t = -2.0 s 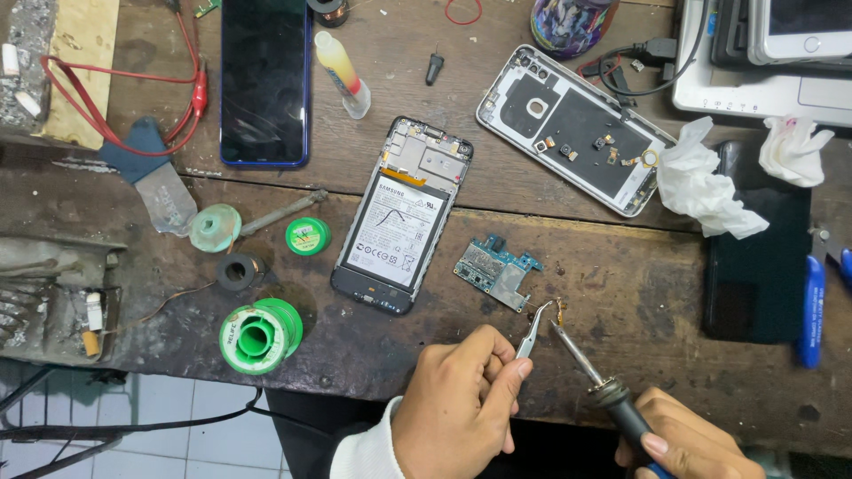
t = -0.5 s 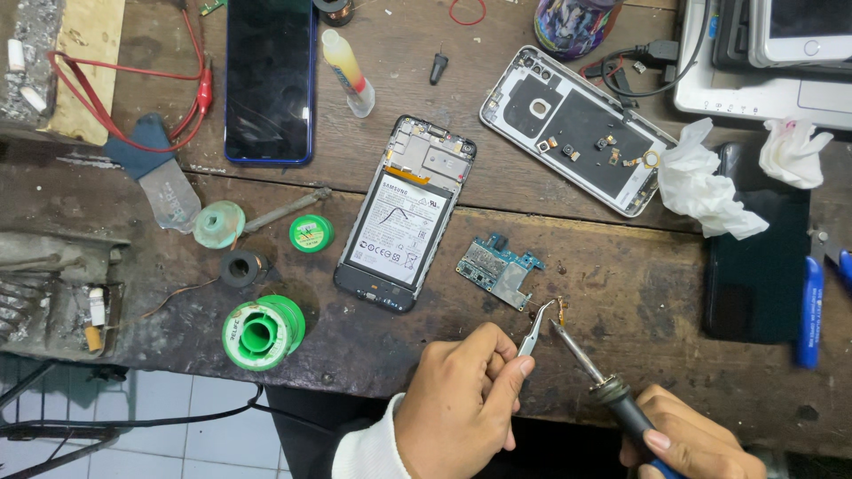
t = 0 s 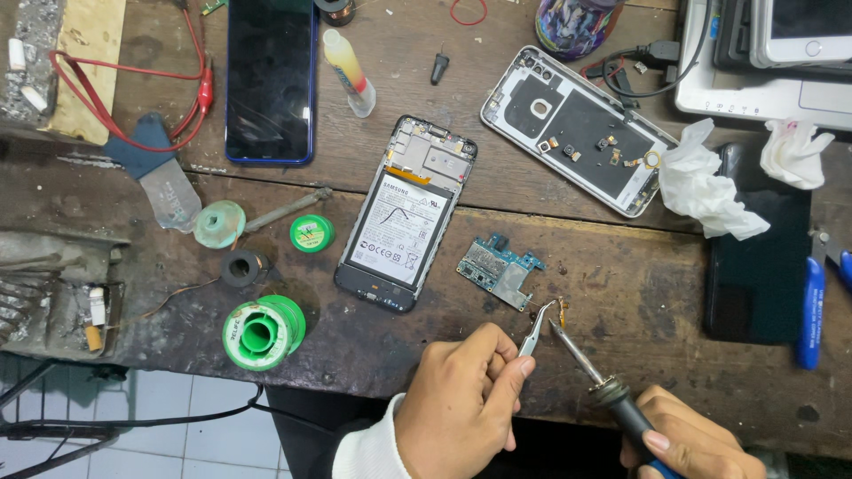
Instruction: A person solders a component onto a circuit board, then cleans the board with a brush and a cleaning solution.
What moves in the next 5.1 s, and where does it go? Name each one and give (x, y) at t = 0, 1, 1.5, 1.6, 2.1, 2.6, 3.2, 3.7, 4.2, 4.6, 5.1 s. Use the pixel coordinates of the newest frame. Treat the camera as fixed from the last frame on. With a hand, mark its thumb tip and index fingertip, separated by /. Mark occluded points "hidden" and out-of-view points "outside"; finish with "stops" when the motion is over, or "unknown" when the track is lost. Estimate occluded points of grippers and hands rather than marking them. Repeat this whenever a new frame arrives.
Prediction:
blue-handled soldering iron: (612, 394) (692, 386) (657, 364) (657, 363) (649, 354) (642, 352) (641, 351) (642, 351) (641, 351) (644, 352) (674, 347)
right hand: (641, 461)/(636, 454) (757, 415)/(725, 407) (721, 414)/(708, 379) (715, 411)/(705, 379) (701, 398)/(689, 369) (693, 395)/(678, 363) (689, 394)/(675, 362) (690, 395)/(677, 363) (689, 395)/(677, 362) (695, 396)/(681, 366) (731, 395)/(720, 364)

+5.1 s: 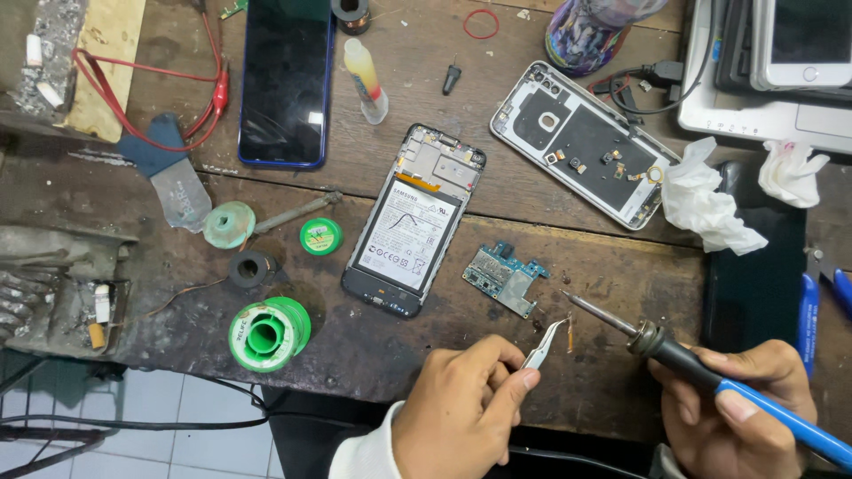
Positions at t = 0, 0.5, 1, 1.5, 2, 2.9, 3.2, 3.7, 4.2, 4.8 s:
blue-handled soldering iron: (676, 357) (725, 361) (782, 390) (758, 386) (603, 410) (597, 402) stops
curved metal tweezers: (537, 357) (539, 356) (586, 252) (569, 247) stops
small blue-green circuit board: (503, 278) (503, 278) (503, 278) (498, 289) (498, 320) stops
left hand: (529, 376)/(524, 381) (540, 387)/(534, 368) (582, 249)/(569, 248) (508, 319)/(525, 266) (522, 339)/(509, 305) (506, 331)/(506, 316) stops
right hand: (731, 405)/(721, 375) (776, 422)/(767, 390) (805, 455)/(810, 438) (789, 447)/(789, 437) (612, 459)/(614, 443) (608, 437)/(628, 461) (607, 437)/(628, 457) (600, 434)/(612, 429) (603, 432)/(614, 429) (611, 436)/(618, 427)

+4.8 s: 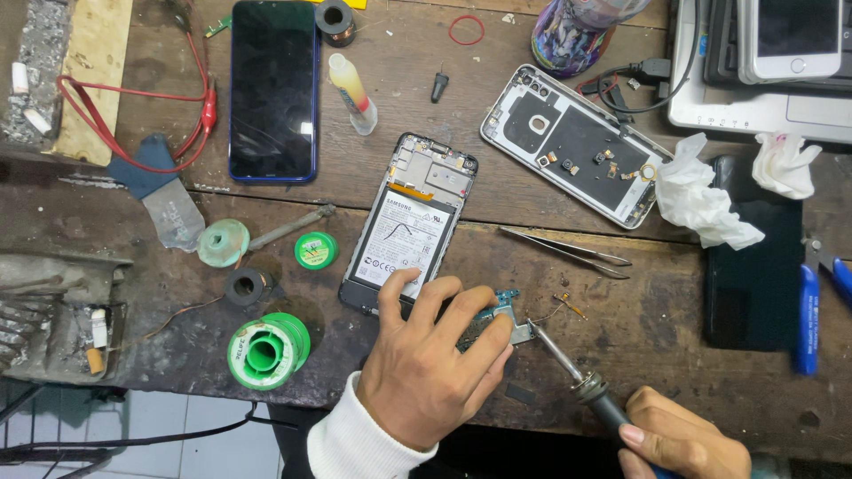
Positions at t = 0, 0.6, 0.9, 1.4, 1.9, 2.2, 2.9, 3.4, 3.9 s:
blue-handled soldering iron: (602, 402) (602, 401) (626, 401) (611, 401) stops
right hand: (615, 440)/(622, 432) (614, 437)/(623, 431) (646, 454)/(653, 426) (630, 446)/(635, 426) (628, 447)/(631, 431) (636, 451)/(639, 428) stops

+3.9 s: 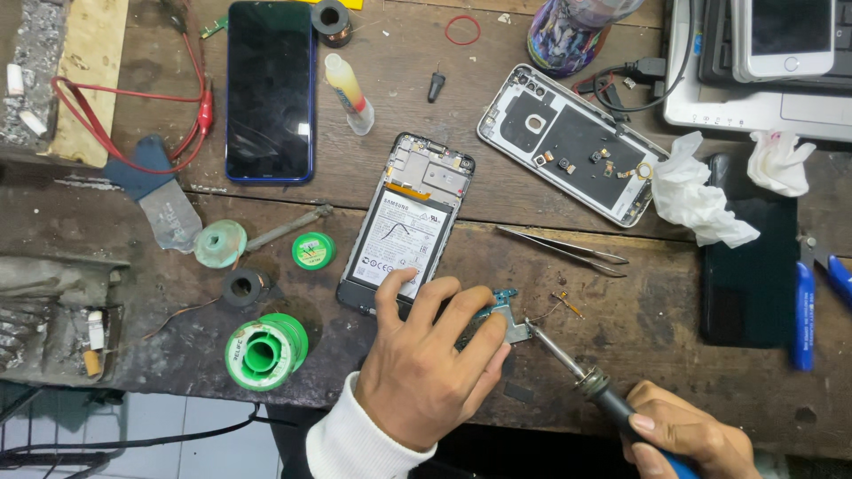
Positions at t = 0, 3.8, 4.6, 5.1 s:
blue-handled soldering iron: (606, 398) (633, 361) (644, 402) (628, 408)
left hand: (500, 339)/(497, 323) (400, 378)/(398, 395) (400, 381)/(398, 404) (402, 376)/(408, 393)
right hand: (636, 447)/(634, 420) (696, 351)/(687, 362) (678, 454)/(667, 421) (652, 456)/(655, 432)

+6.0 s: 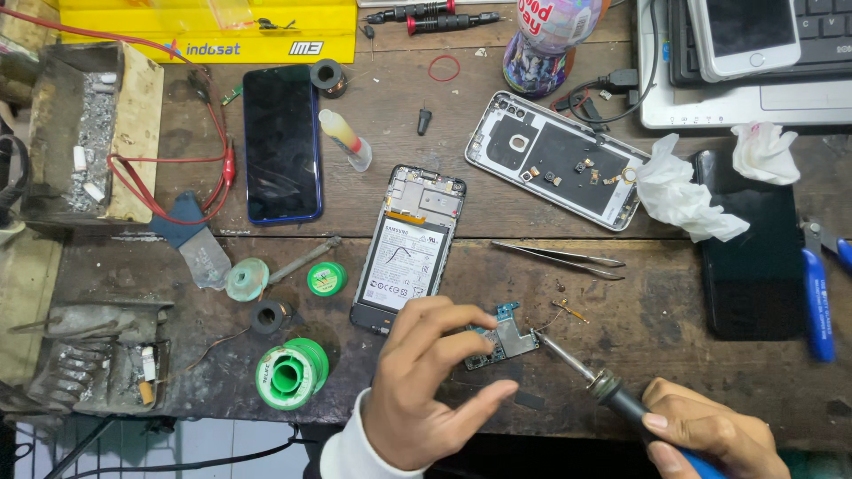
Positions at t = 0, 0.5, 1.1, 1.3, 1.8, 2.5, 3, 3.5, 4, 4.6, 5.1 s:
left hand: (508, 380)/(485, 350) (516, 354)/(499, 329) stops

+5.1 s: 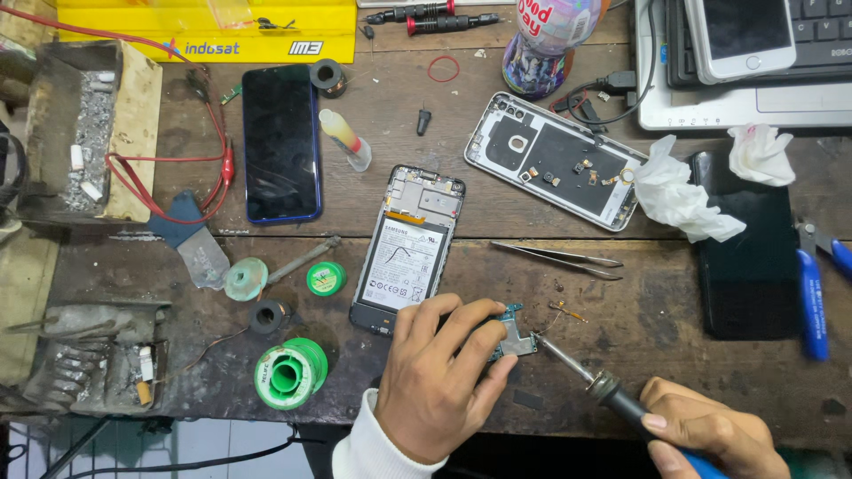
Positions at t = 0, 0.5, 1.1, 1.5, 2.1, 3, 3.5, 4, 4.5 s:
blue-handled soldering iron: (620, 399) (620, 400) (620, 402) (620, 402) (621, 402) (647, 332) (720, 372) (617, 397) (681, 356)
small green solder paste jar: (326, 281) (326, 281) (326, 281) (326, 281) (326, 281) (302, 288) (377, 319) (577, 440) (514, 400)
green jar lid with label: (324, 278) (324, 278) (324, 278) (324, 278) (324, 278) (300, 282) (387, 306) (594, 445) (629, 365)
left hand: (511, 353)/(500, 330) (510, 353)/(500, 329) (509, 352)/(499, 330) (505, 353)/(502, 331) (506, 353)/(503, 331) (343, 319)/(331, 304) (418, 335)/(388, 308) outside/(573, 426) (543, 416)/(511, 377)
right hand: (646, 443)/(641, 425) (648, 444)/(643, 423) (648, 446)/(644, 423) (647, 448)/(643, 427) (649, 451)/(644, 429) (680, 352)/(662, 372) (673, 448)/(701, 424) (567, 466)/(589, 438) (622, 388)/(654, 381)

